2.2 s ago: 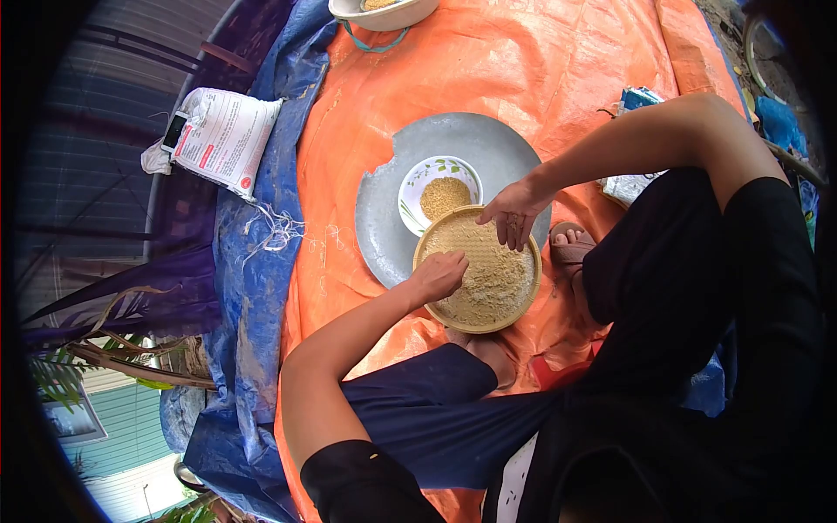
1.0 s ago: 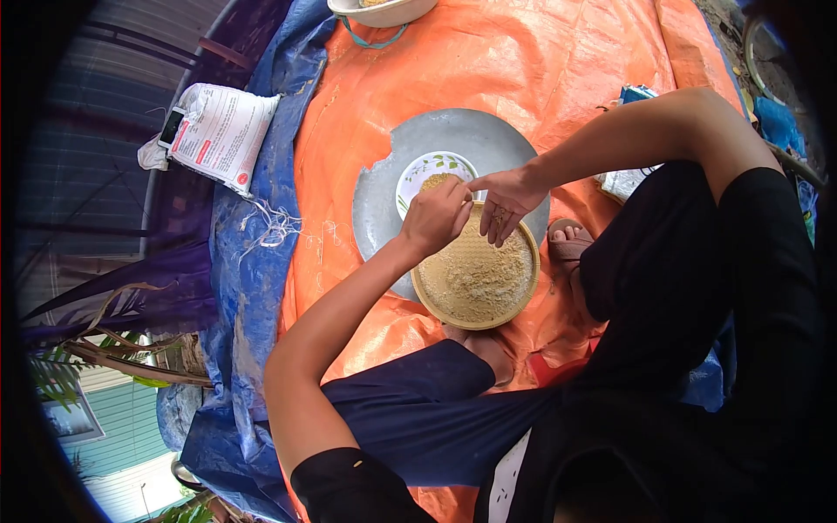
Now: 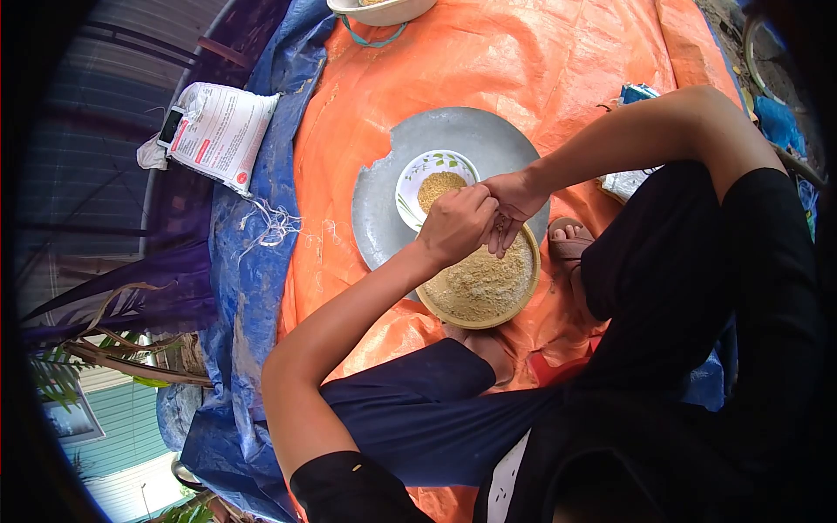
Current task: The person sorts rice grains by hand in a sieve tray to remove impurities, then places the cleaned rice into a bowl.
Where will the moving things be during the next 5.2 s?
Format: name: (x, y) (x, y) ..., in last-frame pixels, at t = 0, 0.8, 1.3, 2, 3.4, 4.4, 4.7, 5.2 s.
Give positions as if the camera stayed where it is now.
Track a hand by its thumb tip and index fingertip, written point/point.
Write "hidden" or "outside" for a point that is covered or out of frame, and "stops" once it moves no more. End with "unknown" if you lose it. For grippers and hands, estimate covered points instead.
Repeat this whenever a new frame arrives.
left hand: (492, 215)/(489, 210) (460, 270)/(459, 261) (455, 262)/(454, 253) (486, 226)/(488, 219) (455, 279)/(449, 277) (459, 281)/(464, 260) (456, 290)/(467, 262) (458, 298)/(463, 288)
right hand: (471, 208)/(485, 239) (459, 182)/(478, 245) (462, 186)/(482, 246) (458, 180)/(477, 241) (465, 183)/(473, 193) (436, 218)/(438, 201) (441, 224)/(457, 205) (443, 228)/(457, 208)

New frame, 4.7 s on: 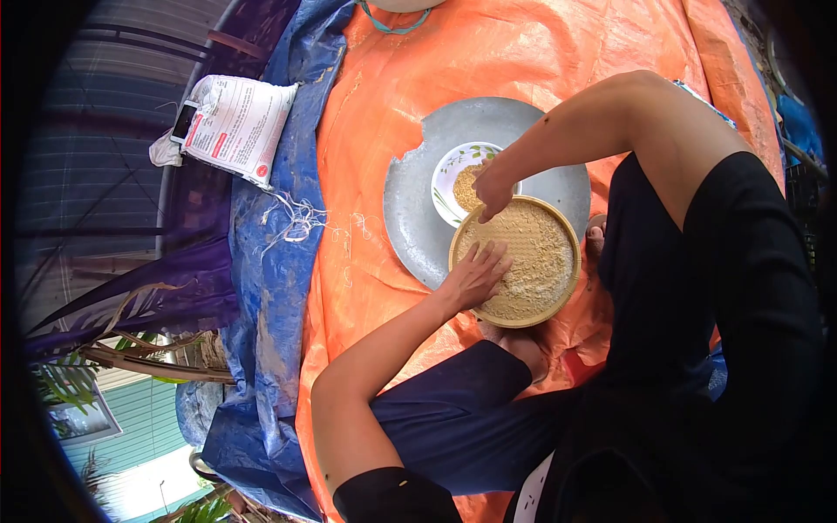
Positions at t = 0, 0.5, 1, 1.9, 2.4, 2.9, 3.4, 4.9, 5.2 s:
left hand: (496, 289)/(508, 260) (499, 297)/(504, 287) (495, 305)/(499, 299) (496, 280)/(498, 273) (491, 289)/(497, 264) (492, 292)/(494, 287) (487, 279)/(488, 276) (492, 274)/(488, 241) (491, 278)/(484, 256)
right hand: (483, 221)/(497, 200) (485, 225)/(498, 204) (512, 211)/(482, 193) (577, 220)/(567, 203) (589, 203)/(588, 185) (591, 209)/(588, 191) stops

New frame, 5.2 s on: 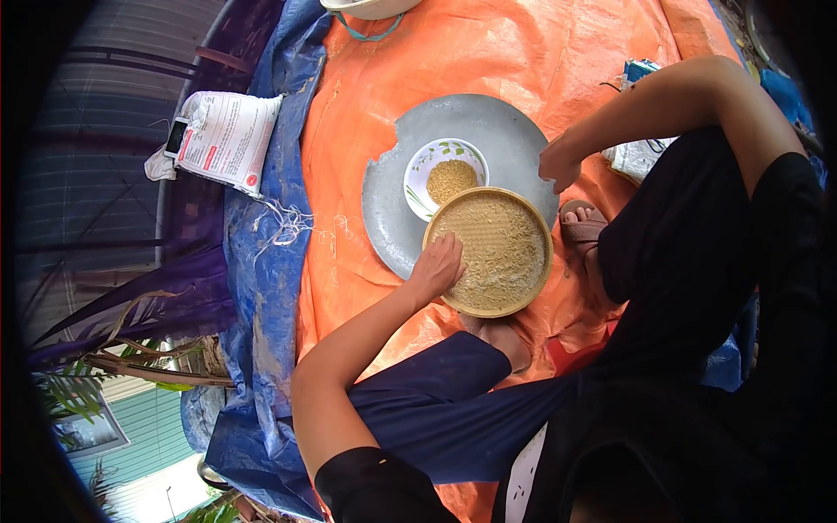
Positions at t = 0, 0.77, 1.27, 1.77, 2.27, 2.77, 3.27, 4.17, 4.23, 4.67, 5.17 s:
left hand: (462, 268)/(454, 247) (467, 286)/(446, 281) (468, 283)/(471, 275) (466, 288)/(468, 282) (485, 301)/(499, 293) (475, 304)/(476, 298) (480, 294)/(503, 283) (465, 265)/(465, 223) (466, 264)/(463, 221) (473, 269)/(476, 235) (473, 269)/(480, 239)

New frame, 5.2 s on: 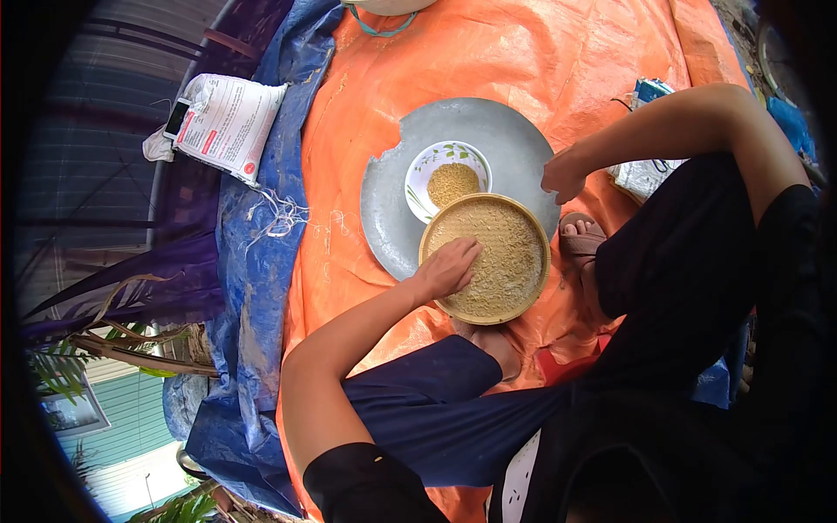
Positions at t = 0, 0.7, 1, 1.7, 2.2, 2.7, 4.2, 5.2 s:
left hand: (470, 275)/(480, 245) (476, 289)/(488, 260) (472, 288)/(481, 277) (463, 283)/(464, 280) (463, 277)/(468, 271) (462, 269)/(469, 262) (466, 285)/(474, 275) (496, 208)/(492, 198)

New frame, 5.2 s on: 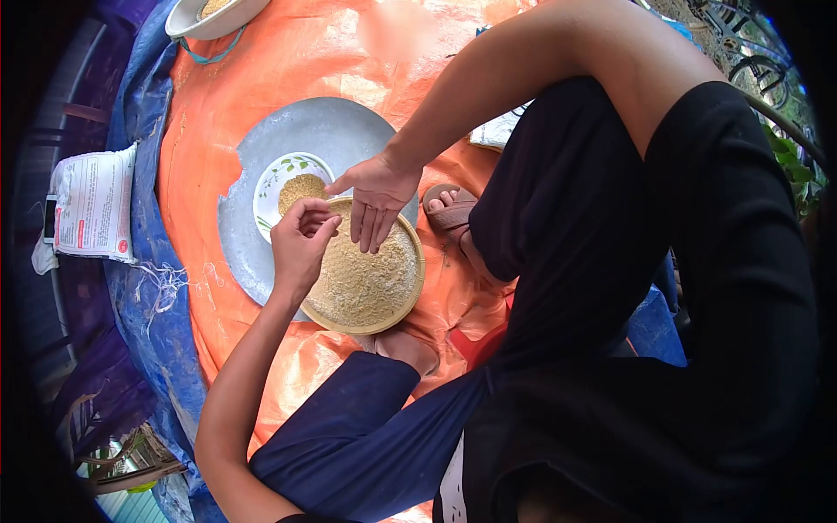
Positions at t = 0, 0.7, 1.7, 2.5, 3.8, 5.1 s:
round woven bamboo sieve tray: (356, 265) (356, 265) (356, 265) (356, 265) (358, 263) (337, 244)
left hand: (335, 218)/(328, 208) (271, 314)/(262, 309) (290, 324)/(290, 313) (315, 305)/(312, 290) (297, 282)/(294, 289) (289, 289)/(295, 295)
right hand: (323, 192)/(361, 241) (231, 194)/(269, 229) outside (363, 241)/(344, 267) (363, 232)/(349, 253) (362, 216)/(337, 238)

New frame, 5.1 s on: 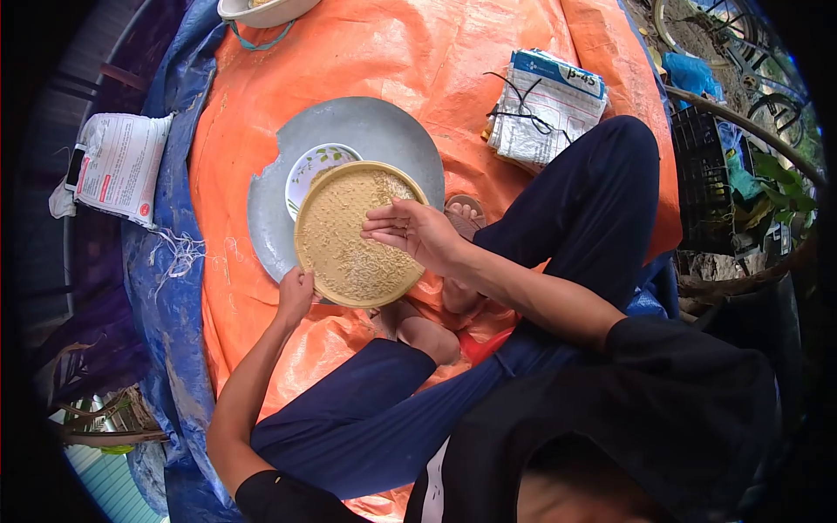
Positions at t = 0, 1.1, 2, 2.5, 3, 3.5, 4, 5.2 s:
round woven bamboo sieve tray: (362, 234) (351, 230) (367, 217) (372, 236) stops
left hand: (310, 268)/(314, 276) (310, 269)/(314, 274) (316, 244)/(307, 241) (317, 259)/(309, 249) (349, 242)/(343, 233) (356, 238)/(349, 235) (346, 241)/(341, 238) (349, 260)/(345, 235)
right hand: (396, 200)/(370, 218) (394, 206)/(372, 223) (395, 213)/(379, 230) (389, 218)/(373, 233) (394, 217)/(381, 233) (395, 213)/(381, 232) (395, 212)/(380, 232) (401, 215)/(382, 235)

